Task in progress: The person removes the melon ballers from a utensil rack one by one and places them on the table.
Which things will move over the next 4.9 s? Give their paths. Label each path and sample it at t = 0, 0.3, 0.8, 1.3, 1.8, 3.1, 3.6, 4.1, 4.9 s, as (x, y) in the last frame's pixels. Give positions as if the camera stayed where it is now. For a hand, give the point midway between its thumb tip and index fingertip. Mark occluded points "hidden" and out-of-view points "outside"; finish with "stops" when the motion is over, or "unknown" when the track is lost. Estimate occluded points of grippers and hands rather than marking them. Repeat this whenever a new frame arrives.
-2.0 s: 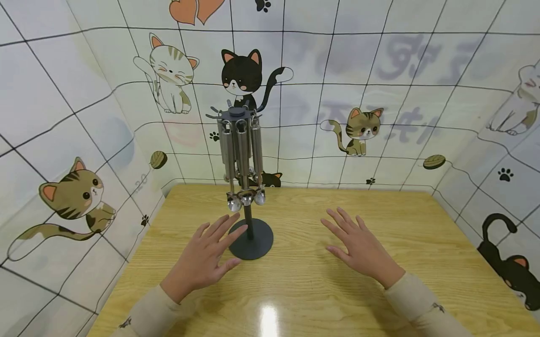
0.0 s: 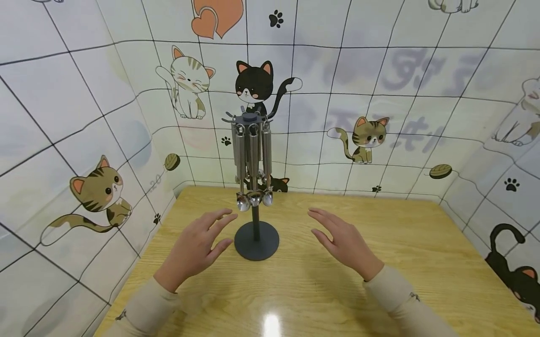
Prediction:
left hand: (239, 227) (229, 216) (224, 197) (219, 182) (218, 157) (229, 121) stops
right hand: (314, 223) (310, 216) (302, 204) (290, 194) (278, 191) (248, 178) (242, 168) (239, 164) (239, 160)

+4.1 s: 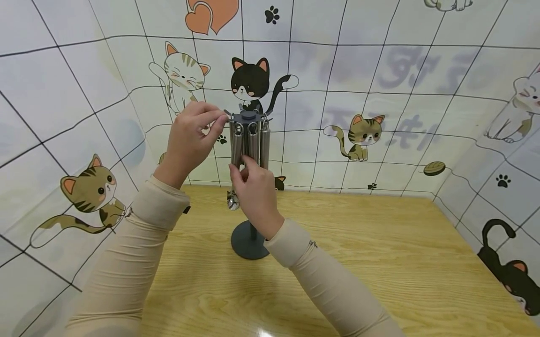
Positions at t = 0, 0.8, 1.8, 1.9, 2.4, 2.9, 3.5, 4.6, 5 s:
steel melon baller: (236, 166) (232, 172) (232, 171) (232, 171) (231, 171) (238, 175) (261, 177) (303, 179) (316, 180)
right hand: (236, 162) (235, 159) (234, 153) (234, 152) (232, 153) (240, 155) (263, 157) (308, 160) (321, 163)

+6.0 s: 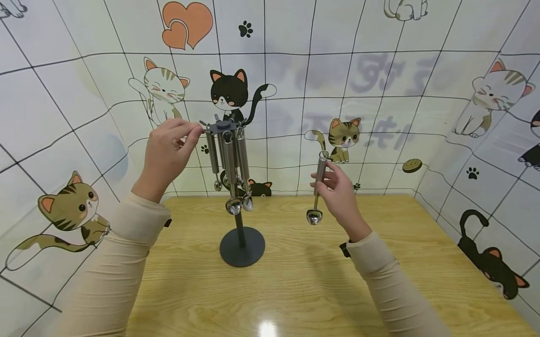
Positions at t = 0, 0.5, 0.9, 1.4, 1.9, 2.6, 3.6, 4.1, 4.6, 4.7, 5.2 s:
steel melon baller: (319, 187) (326, 183) (307, 179) (286, 181) (260, 188) (247, 210) (243, 238) (243, 243) (241, 246) (241, 245) (247, 247)
right hand: (322, 170) (338, 166) (334, 165) (324, 166) (311, 171) (298, 186) (287, 209) (286, 218) (284, 221) (285, 222) (286, 230)

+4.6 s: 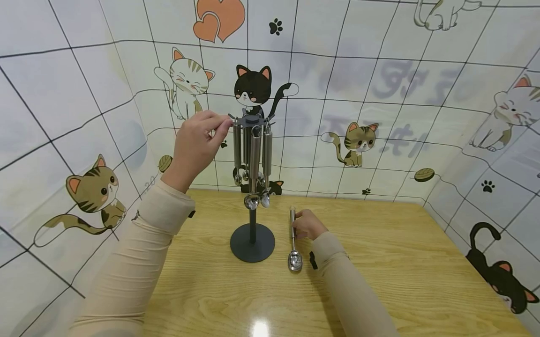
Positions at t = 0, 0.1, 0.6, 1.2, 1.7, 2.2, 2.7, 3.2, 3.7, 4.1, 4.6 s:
steel melon baller: (293, 239) (293, 239) (296, 241) (306, 249) stops
right hand: (297, 221) (297, 221) (297, 229) (301, 221) (296, 188) (288, 166) (268, 163) (261, 161) stops

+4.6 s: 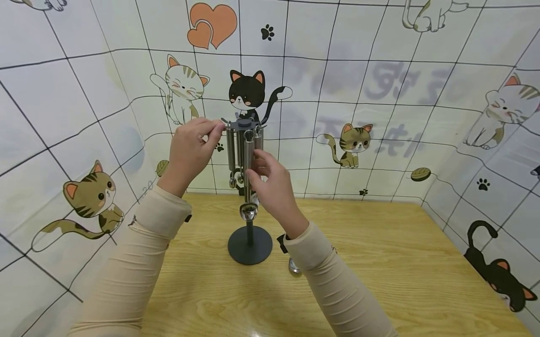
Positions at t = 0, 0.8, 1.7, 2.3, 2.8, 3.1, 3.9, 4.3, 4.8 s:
steel melon baller: (249, 174) (254, 174) (283, 187) (292, 199) (302, 207) (308, 213) (309, 233) (308, 236) (307, 239)
right hand: (252, 159) (259, 157) (287, 165) (295, 178) (306, 188) (311, 194) (311, 217) (310, 221) (309, 226)

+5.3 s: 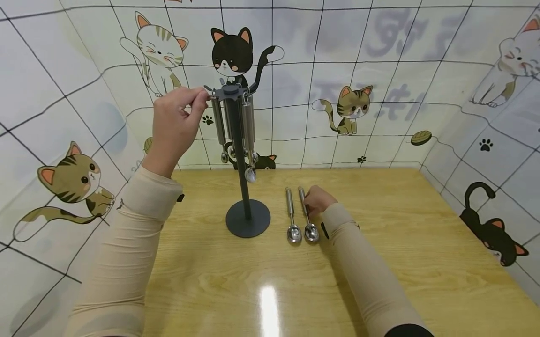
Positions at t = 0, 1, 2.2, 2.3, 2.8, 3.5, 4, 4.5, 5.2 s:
steel melon baller: (305, 214) (309, 228) stops
steel melon baller: (249, 138) (249, 138) (250, 141) (249, 141) (254, 138) (265, 141) (279, 145) (296, 151) (315, 161)
right hand: (308, 202) (259, 137) (250, 128) (250, 127) (253, 123) (266, 126) (280, 130) (298, 133) (317, 143)

